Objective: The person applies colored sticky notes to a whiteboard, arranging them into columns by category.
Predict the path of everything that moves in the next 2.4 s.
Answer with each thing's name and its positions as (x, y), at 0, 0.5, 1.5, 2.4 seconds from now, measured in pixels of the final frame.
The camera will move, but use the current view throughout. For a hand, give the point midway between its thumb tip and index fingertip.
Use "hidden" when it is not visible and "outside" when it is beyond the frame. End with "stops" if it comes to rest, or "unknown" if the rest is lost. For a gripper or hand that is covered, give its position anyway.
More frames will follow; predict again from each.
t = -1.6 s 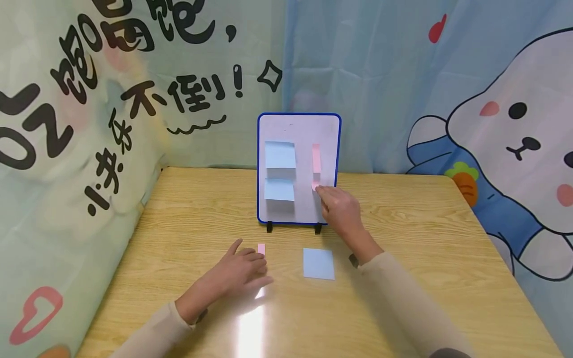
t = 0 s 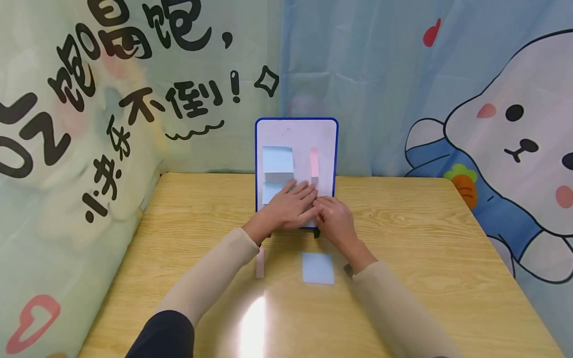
right hand: (329, 202) (329, 203) (329, 202) (328, 217)

